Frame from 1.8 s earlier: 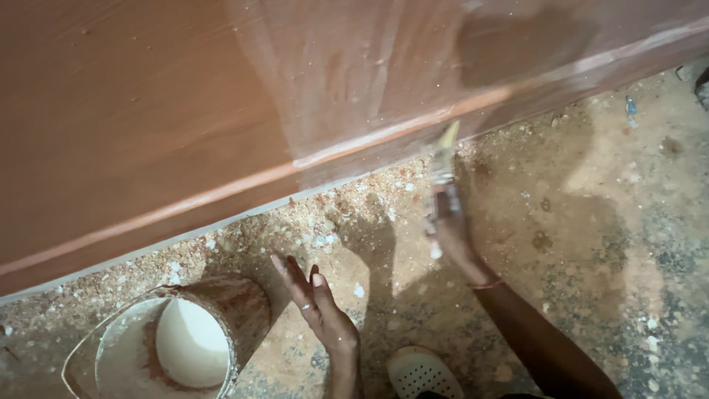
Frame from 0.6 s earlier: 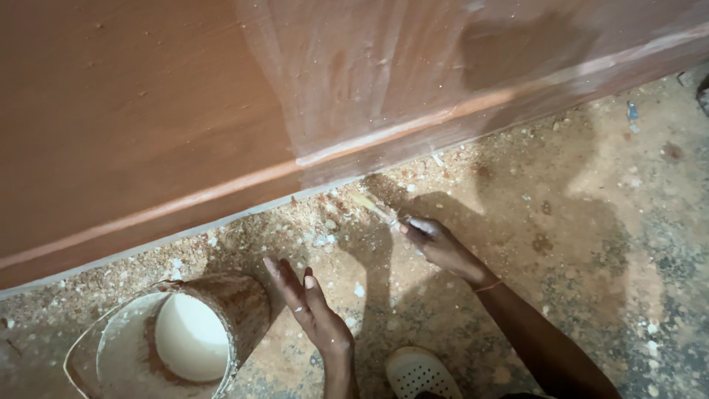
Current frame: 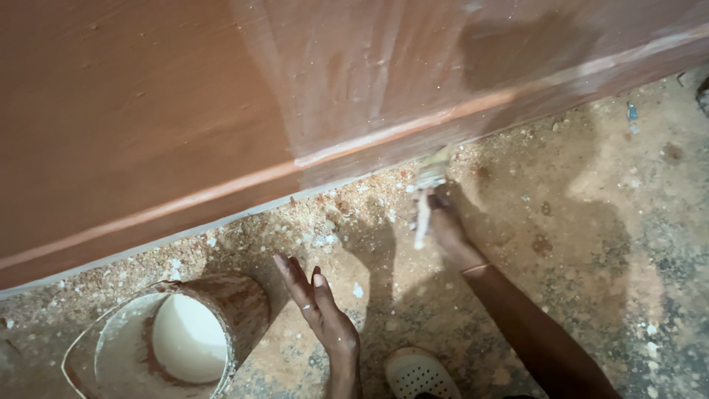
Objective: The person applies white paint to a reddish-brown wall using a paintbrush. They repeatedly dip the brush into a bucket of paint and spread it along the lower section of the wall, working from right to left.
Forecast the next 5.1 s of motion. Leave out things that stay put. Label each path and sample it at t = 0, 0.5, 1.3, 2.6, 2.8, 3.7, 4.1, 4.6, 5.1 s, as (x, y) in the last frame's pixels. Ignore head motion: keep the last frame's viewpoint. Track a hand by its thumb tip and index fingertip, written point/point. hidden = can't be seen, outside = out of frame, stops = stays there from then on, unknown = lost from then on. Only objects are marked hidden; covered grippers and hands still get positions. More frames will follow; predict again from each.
paintbrush with yellow bristles: (429, 185) (327, 228) (351, 242) (191, 323) (153, 342) (224, 291) (237, 282) (197, 293) (247, 286)
paint bucket with wire handle: (175, 338) (175, 338) (127, 336) (149, 334) stops
left hand: (315, 278)/(276, 257) (297, 285)/(266, 258) (232, 289)/(230, 269) (80, 335)/(89, 300) (68, 341)/(72, 296) (93, 389)/(121, 335) (86, 378)/(108, 333) (69, 342)/(79, 305) (63, 335)/(37, 295)
right hand: (431, 188)/(414, 198) (342, 241)/(343, 251) (350, 281)/(347, 267) (179, 335)/(182, 331) (174, 311)/(168, 311) (238, 280)/(277, 277) (248, 269)/(276, 264) (222, 275)/(218, 264) (279, 279)/(264, 266)

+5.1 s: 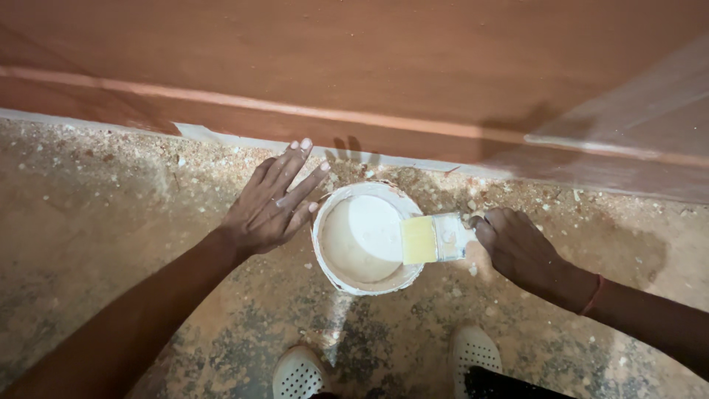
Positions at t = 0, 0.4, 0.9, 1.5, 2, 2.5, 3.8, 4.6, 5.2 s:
paintbrush with yellow bristles: (449, 236) (460, 237) (477, 235) (455, 231) (481, 227) (449, 245) (589, 172) outside outside
left hand: (312, 207)/(323, 166) (311, 205)/(320, 165) (340, 199)/(339, 147) (360, 205)/(363, 154) (361, 201)/(363, 148) (367, 203)/(366, 149) (469, 200)/(477, 133) (555, 174)/(533, 94) (549, 158)/(516, 74)
right hand: (488, 242)/(478, 226) (497, 240)/(488, 230) (503, 242)/(501, 227) (497, 236)/(489, 230) (502, 246)/(496, 231) (481, 252)/(468, 242) (613, 232)/(606, 205) outside (656, 201)/(649, 172)

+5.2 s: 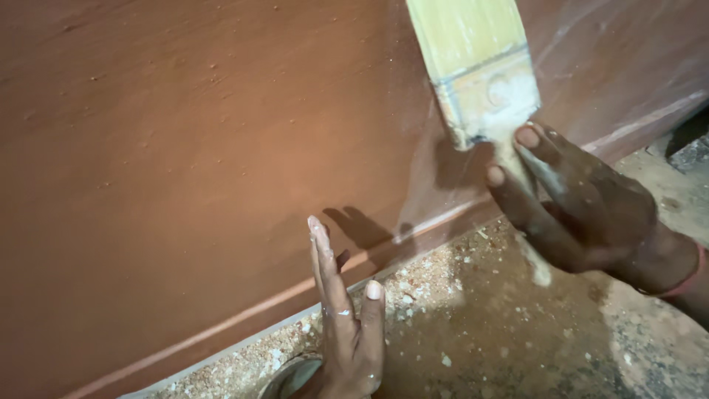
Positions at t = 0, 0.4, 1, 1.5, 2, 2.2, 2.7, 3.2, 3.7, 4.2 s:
paintbrush with yellow bristles: (493, 109) (424, 256) (493, 100) (435, 195) (429, 238) (417, 243) (445, 191) (412, 253) (408, 238) (436, 198)
left hand: (372, 282)/(313, 233) (364, 282)/(309, 237) (364, 274)/(322, 230) (368, 277)/(337, 233) (372, 281)/(335, 235) (375, 285)/(341, 239) (371, 292)/(337, 244) (369, 297)/(338, 251) (365, 303)/(333, 255) (364, 299)/(332, 256)
right hand: (485, 232)/(462, 220) (460, 289)/(435, 281) (514, 208)/(477, 195) (472, 213)/(449, 213) (501, 248)/(438, 253) (459, 249)/(418, 258) (509, 261)/(479, 228) (461, 279)/(418, 265) (448, 246)/(412, 252) (491, 246)/(469, 240)

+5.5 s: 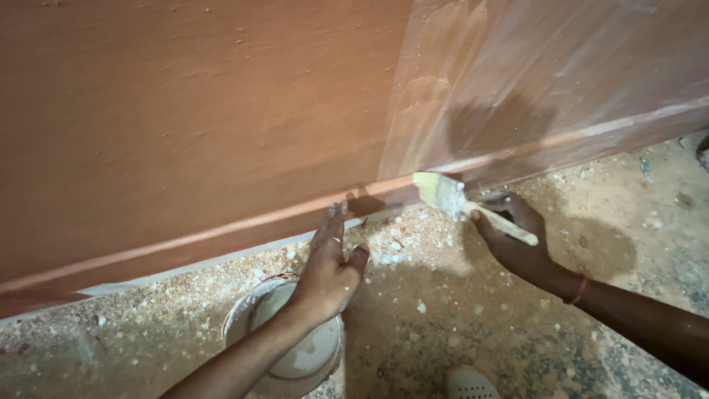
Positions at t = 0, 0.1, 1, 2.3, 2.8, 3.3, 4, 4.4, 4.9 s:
paintbrush with yellow bristles: (456, 201) (461, 203) (424, 210) (410, 230) (388, 243) (403, 223) (403, 219) (471, 195) (443, 228)
left hand: (363, 250)/(339, 206) (364, 252)/(337, 207) (367, 276)/(339, 237) (368, 279)/(341, 241) (369, 288)/(349, 250) (368, 275)/(344, 241) stops
right hand: (473, 217)/(482, 206) (476, 226)/(481, 213) (456, 244)/(429, 233) (442, 264)/(417, 253) (405, 263)/(391, 258) (429, 246)/(407, 241) (425, 234)/(421, 223) (495, 206)/(494, 201) (471, 257)/(450, 247)

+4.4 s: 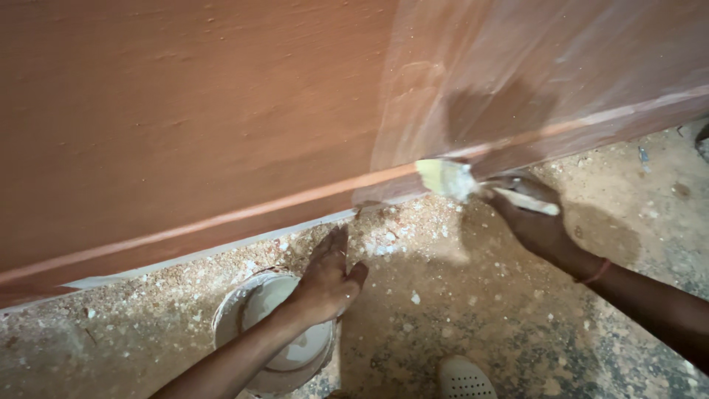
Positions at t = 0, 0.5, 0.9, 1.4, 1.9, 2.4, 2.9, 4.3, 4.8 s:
paintbrush with yellow bristles: (463, 184) (435, 217) (401, 223) (408, 205) (415, 243) (374, 222) (403, 253) (388, 236) (390, 217)
left hand: (362, 265)/(339, 236) (363, 267)/(339, 231) (362, 271)/(339, 235) (362, 274)/(339, 239) (369, 283)/(350, 250) (370, 287)/(351, 251) (367, 282)/(356, 247) (380, 292)/(374, 257) (383, 296)/(372, 255)
right hand: (487, 196)/(486, 190) (463, 246)/(441, 236) (425, 245)/(412, 237) (430, 225)/(410, 221) (431, 263)/(412, 257) (391, 242)/(382, 235) (421, 271)/(404, 258) (425, 255)/(414, 230) (419, 236)/(412, 220)

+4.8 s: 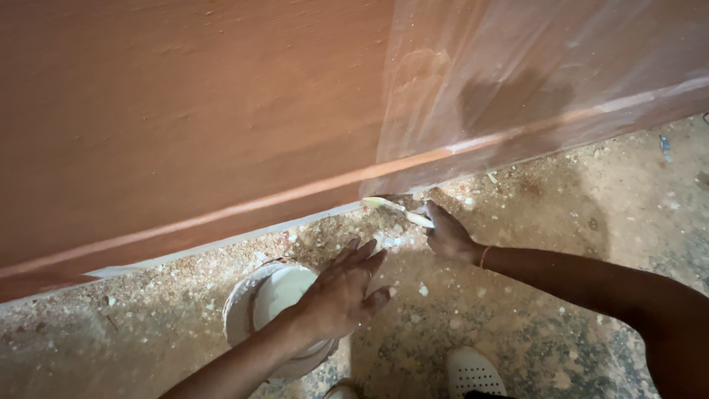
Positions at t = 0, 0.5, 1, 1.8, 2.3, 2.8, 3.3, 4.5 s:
paintbrush with yellow bristles: (399, 211) (452, 202) (409, 226) (495, 199) (406, 228) (457, 193) (456, 223) (349, 298)
paint bucket with wire handle: (281, 318) (281, 318) (281, 318) (281, 318) (281, 318) (281, 318) (300, 315) (312, 306)
left hand: (390, 294)/(379, 251) (392, 298)/(384, 255) (396, 297)/(389, 254) (393, 300)/(387, 259) (395, 304)/(388, 259) (391, 305)/(386, 260) (339, 243)/(333, 219) (254, 313)/(233, 295)
right hand: (429, 231)/(421, 214) (467, 222)/(466, 207) (430, 253)/(423, 235) (502, 216)/(506, 211) (428, 247)/(421, 233) (480, 210)/(470, 199) (487, 234)/(485, 235) (396, 303)/(385, 290)

